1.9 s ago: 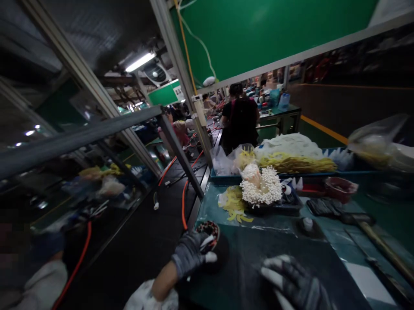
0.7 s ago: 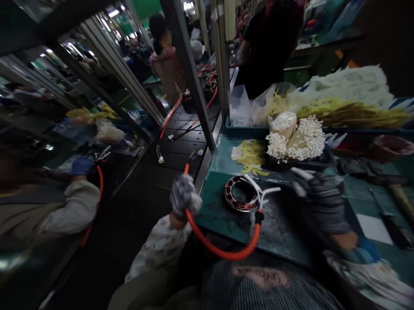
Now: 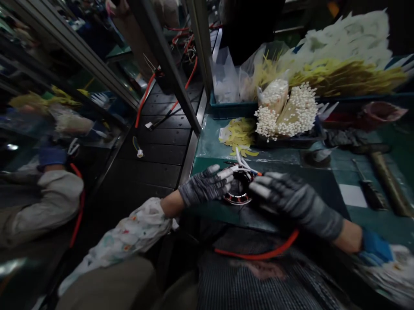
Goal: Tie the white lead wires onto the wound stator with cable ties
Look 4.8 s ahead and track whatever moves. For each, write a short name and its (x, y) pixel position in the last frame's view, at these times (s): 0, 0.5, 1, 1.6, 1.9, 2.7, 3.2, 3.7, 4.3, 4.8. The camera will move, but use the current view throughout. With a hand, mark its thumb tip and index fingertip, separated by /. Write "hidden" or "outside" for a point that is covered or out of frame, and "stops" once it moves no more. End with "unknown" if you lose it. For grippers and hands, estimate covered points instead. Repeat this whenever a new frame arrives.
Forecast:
wound stator with white leads and orange cable: (238, 187) (234, 196) (234, 190) (235, 190) (235, 190) (256, 194) (242, 185) (235, 186) (236, 184) (236, 188)

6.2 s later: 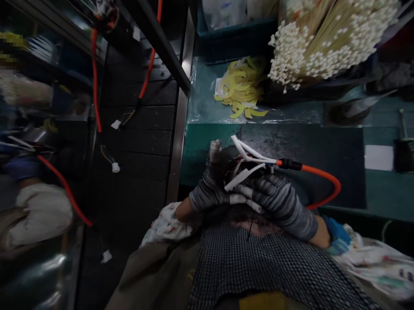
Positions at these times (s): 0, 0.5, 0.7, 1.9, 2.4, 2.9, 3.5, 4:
wound stator with white leads and orange cable: (237, 172) (238, 175) (243, 177) (260, 169) (261, 166) (244, 149) stops
left hand: (247, 196)/(219, 147) (238, 190)/(230, 159) (241, 190)/(245, 161) (263, 186)/(255, 155) (260, 185)/(254, 150) (241, 158)/(235, 125) (236, 172)/(249, 163) (255, 172)/(251, 165)
right hand: (246, 194)/(234, 187) (257, 199)/(240, 195) (266, 183)/(252, 176) (274, 174)/(274, 148) (271, 176)/(264, 159) (254, 151)/(250, 145) (328, 72)/(343, 56) outside/(412, 109)

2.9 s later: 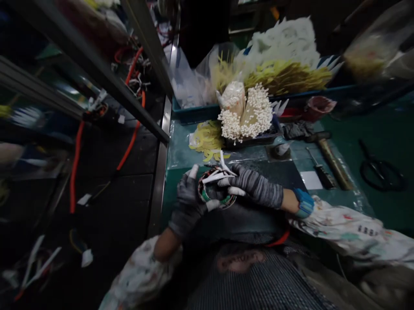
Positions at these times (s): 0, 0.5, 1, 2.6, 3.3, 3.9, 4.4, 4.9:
white cable tie: hidden hidden (262, 197) (220, 191) (229, 203) (232, 205) (230, 204) hidden
left hand: (216, 196)/(205, 169) (213, 210)/(223, 200) (231, 207)/(226, 201) (232, 207)/(227, 203) (232, 206)/(228, 203) (232, 206)/(226, 204) (232, 207)/(230, 204) (218, 204)/(223, 200)
right hand: (224, 189)/(221, 183) (256, 133)/(259, 125) (291, 161)/(284, 161) (240, 213)/(229, 216) unknown

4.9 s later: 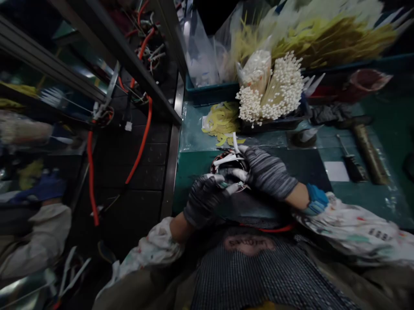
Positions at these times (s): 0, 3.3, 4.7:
left hand: (230, 188)/(236, 184) (238, 188)/(234, 184) (225, 192)/(225, 186)

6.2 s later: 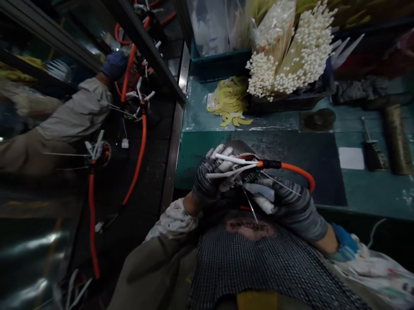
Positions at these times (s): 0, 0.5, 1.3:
wound stator with white leads and orange cable: (238, 167) (242, 167) (265, 153)
small glue bottle with nozzle: (260, 190) (266, 188) (285, 164)
white cable tie: (251, 208) (255, 206) (272, 191)
left hand: (233, 181)/(239, 159) (248, 179)/(252, 158) (279, 137)/(270, 133)
right hand: (258, 193)/(250, 182) (265, 189)/(260, 179) (278, 167)/(279, 156)

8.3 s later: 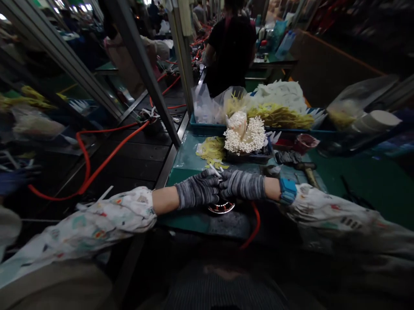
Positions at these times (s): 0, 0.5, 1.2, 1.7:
left hand: (217, 195)/(224, 198) (218, 208)/(218, 200) (236, 181)/(241, 180) (253, 220)/(249, 195)
right hand: (218, 189)/(215, 190) (238, 200)/(233, 198) (253, 214)/(242, 207) (254, 212)/(253, 206)

